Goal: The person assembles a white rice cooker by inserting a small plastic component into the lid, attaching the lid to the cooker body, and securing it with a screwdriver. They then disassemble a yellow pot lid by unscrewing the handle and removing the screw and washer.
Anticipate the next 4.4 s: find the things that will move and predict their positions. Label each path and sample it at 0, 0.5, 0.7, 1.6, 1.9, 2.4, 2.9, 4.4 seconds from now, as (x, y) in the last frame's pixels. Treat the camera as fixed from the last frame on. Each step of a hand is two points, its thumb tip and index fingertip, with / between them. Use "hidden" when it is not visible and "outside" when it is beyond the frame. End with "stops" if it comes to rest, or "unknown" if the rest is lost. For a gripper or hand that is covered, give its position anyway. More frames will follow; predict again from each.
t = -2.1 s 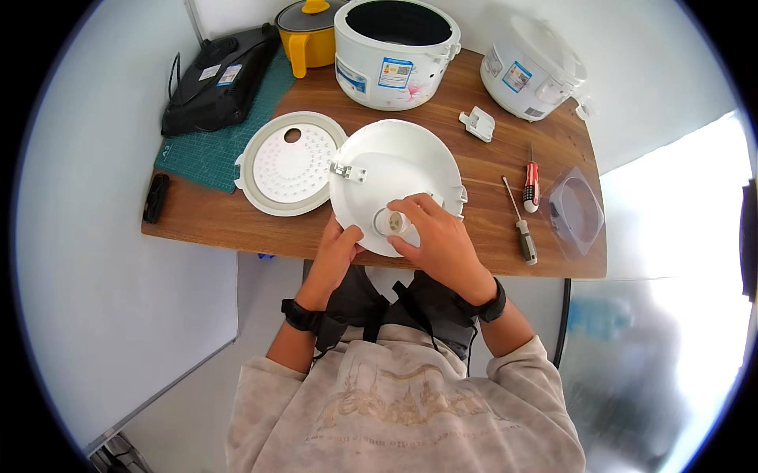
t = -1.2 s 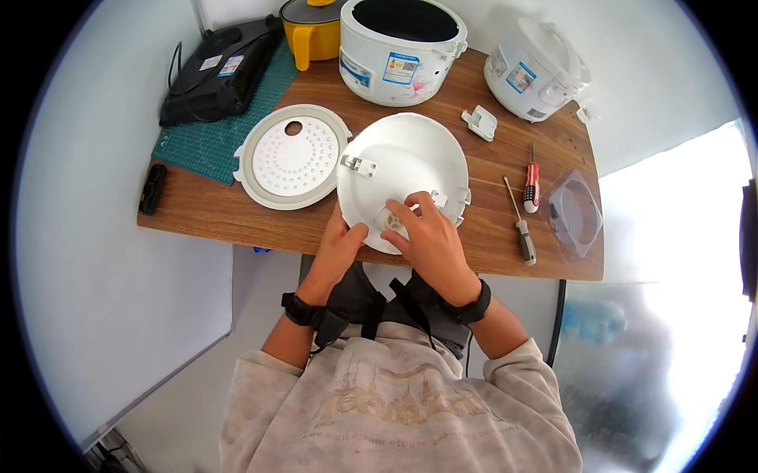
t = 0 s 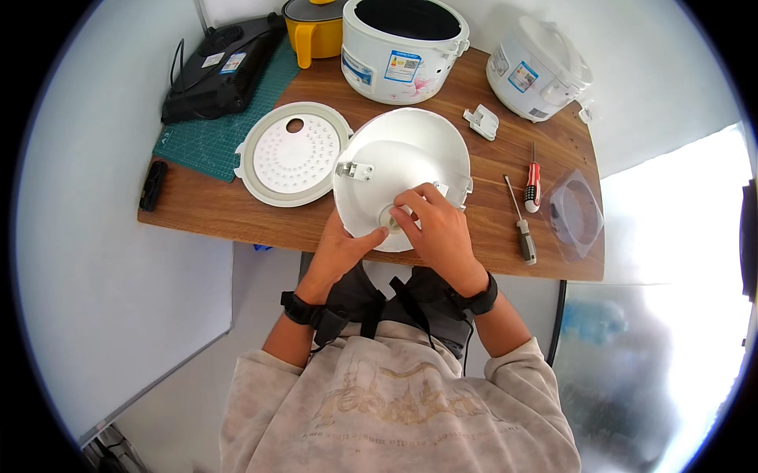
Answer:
left hand: (385, 230)/(375, 195) (380, 230)/(371, 195) (378, 229)/(367, 195) (380, 223)/(366, 188) (376, 221)/(367, 188) (376, 224)/(366, 192) (377, 227)/(366, 191) (374, 214)/(360, 184)

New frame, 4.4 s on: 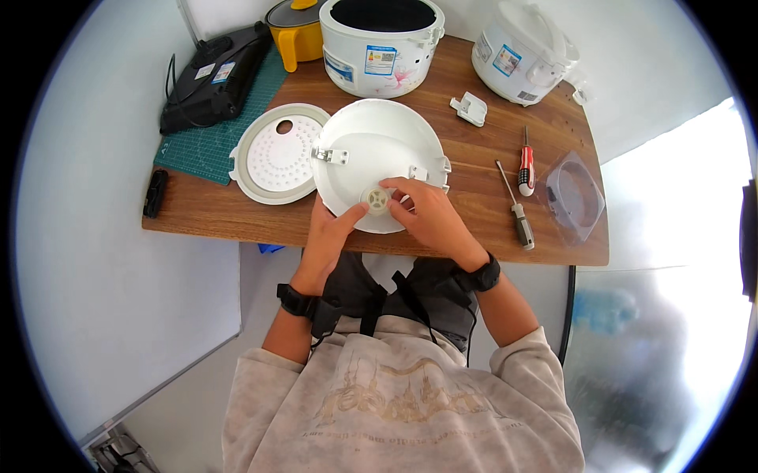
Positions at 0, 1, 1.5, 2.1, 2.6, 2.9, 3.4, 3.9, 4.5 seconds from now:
right hand: (392, 203)/(386, 189) (396, 207)/(398, 201) (395, 211)/(396, 207) (396, 222)/(395, 218) (400, 204)/(395, 194) (392, 191)/(392, 188) (388, 187)/(394, 186) (396, 200)/(401, 197) (393, 203)/(398, 199)

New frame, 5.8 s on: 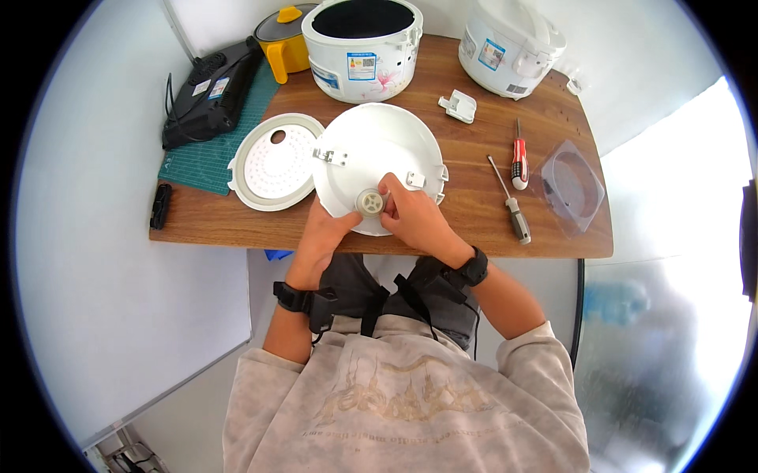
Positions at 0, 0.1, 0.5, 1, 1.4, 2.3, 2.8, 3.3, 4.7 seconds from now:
white rice cooker outer lid: (378, 168) (377, 168) (377, 168) (376, 169) (376, 169) (403, 203) (415, 216) (472, 206) (444, 199)
small round plastic steam valve: (371, 203) (371, 204) (370, 202) (369, 203) (371, 203) (373, 239) (380, 248) (435, 220) (407, 206)
round dimpled inner lid: (280, 162) (280, 162) (280, 162) (280, 162) (280, 162) (280, 162) (280, 162) (280, 162) (314, 181)
left hand: (361, 214)/(349, 179) (363, 214)/(350, 179) (362, 212)/(350, 182) (362, 210)/(347, 180) (359, 211)/(348, 181) (362, 234)/(360, 192) (367, 237)/(366, 193) (229, 156)/(223, 150) (257, 195)/(258, 178)
right hand: (384, 215)/(385, 194) (384, 215)/(384, 193) (379, 217)/(385, 194) (379, 214)/(383, 192) (383, 221)/(384, 198) (458, 221)/(447, 200) (448, 268)/(436, 235) (486, 261)/(488, 224) (460, 221)/(449, 201)

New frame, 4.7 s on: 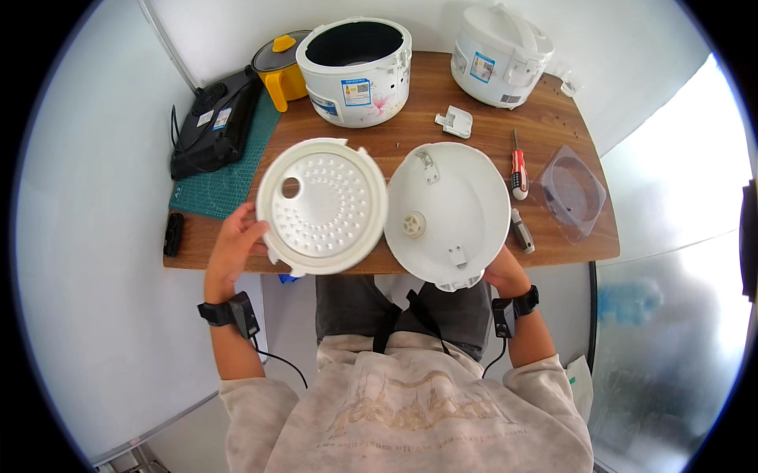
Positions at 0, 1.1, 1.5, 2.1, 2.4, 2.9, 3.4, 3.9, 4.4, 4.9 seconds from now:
white rice cooker outer lid: (448, 215) (435, 203) (425, 204) (410, 207) (407, 204) (406, 205) (407, 205) (416, 197) stops
small round plastic steam valve: (412, 225) hidden hidden (376, 196) (372, 192) (372, 195) (373, 198) (380, 189) (381, 191) (384, 204)
round dimpled inner lid: (321, 206) (368, 197) (400, 197) (410, 202) (407, 199) (406, 201) (407, 201) (417, 194) stops
left hand: (267, 222)/(267, 205) (322, 234)/(328, 217) (345, 228)/(345, 213) (361, 232)/(347, 209) (357, 230)/(344, 208) (362, 234)/(341, 203) (346, 180)/(360, 186) (358, 169)/(368, 175) (356, 171)/(364, 174) (355, 185)/(364, 177)
right hand: (464, 236)/(452, 217) (468, 233)/(474, 211) (469, 186)/(468, 170) (466, 191)/(467, 171) (460, 188)/(466, 169) (464, 190)/(468, 171) (466, 188)/(463, 185) (462, 206)/(457, 205) (449, 221)/(452, 205) (481, 192)/(474, 179)

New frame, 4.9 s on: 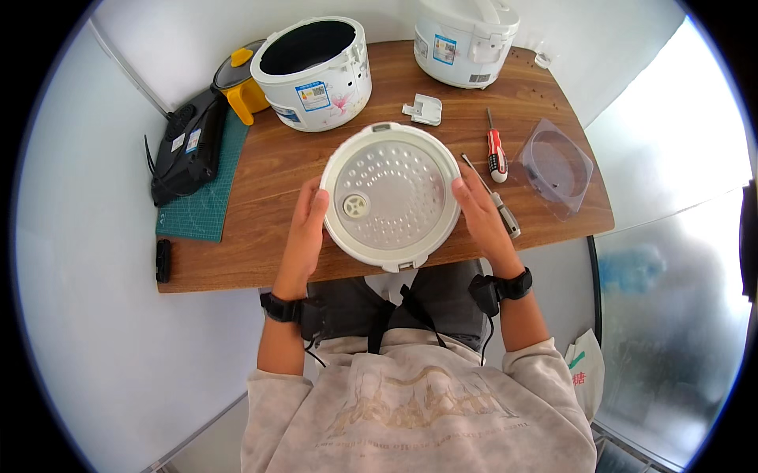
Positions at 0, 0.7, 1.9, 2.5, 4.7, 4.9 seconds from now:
white rice cooker outer lid: (391, 196) (400, 215) (402, 239) (385, 233) (519, 113) (517, 113)
small round plastic steam valve: (356, 206) (364, 249) hidden (337, 262) (478, 74) (477, 73)
round dimpled inner lid: (391, 195) (403, 231) (407, 268) (385, 234) (517, 106) (516, 106)
white rice cooker body with floral print: (311, 73) (311, 73) (311, 73) (311, 73) (309, 77) (294, 91)
left hand: (324, 190)/(335, 180) (347, 217)/(345, 189) (372, 266)/(356, 225) (289, 214)/(312, 198) (287, 98)/(287, 80) (290, 117)/(286, 99)
right hand: (455, 180)/(448, 167) (463, 187)/(452, 168) (445, 241)/(441, 198) (457, 226)/(445, 197) (514, 153)/(505, 129) (527, 150)/(513, 126)

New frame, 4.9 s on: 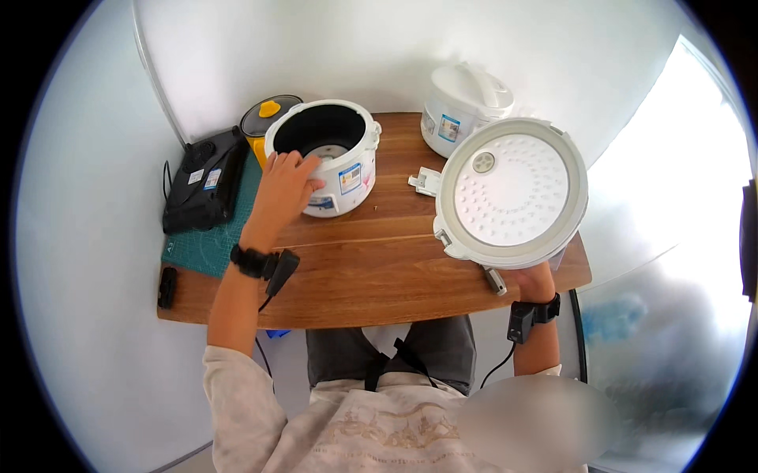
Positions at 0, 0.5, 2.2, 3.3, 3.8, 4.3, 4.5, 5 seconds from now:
white rice cooker outer lid: (512, 195) (491, 183) (467, 173) (445, 144) (400, 136) (305, 177) (292, 199) (294, 218)
small round plastic steam valve: (483, 162) (475, 141) (446, 129) (399, 114) hidden hidden hidden hidden
round dimpled inner lid: (512, 192) (492, 177) (466, 167) (419, 142) (370, 140) hidden hidden hidden
white rice cooker body with floral print: (323, 157) (313, 233) (304, 241) (299, 247) (299, 252) (304, 293) stops
left hand: (318, 182)/(317, 164) (327, 278)/(318, 256) (331, 289)/(326, 267) (334, 287)/(327, 264) (336, 286)/(329, 263) (236, 249)/(234, 227) (205, 226)/(216, 203) (239, 226)/(234, 209)
right hand: (518, 229)/(508, 207) (490, 213)/(481, 190) (457, 216)/(456, 190) (415, 181)/(427, 138) (399, 153)/(413, 144) (361, 172)/(366, 151) (340, 180)/(337, 157) (324, 201)/(320, 188)

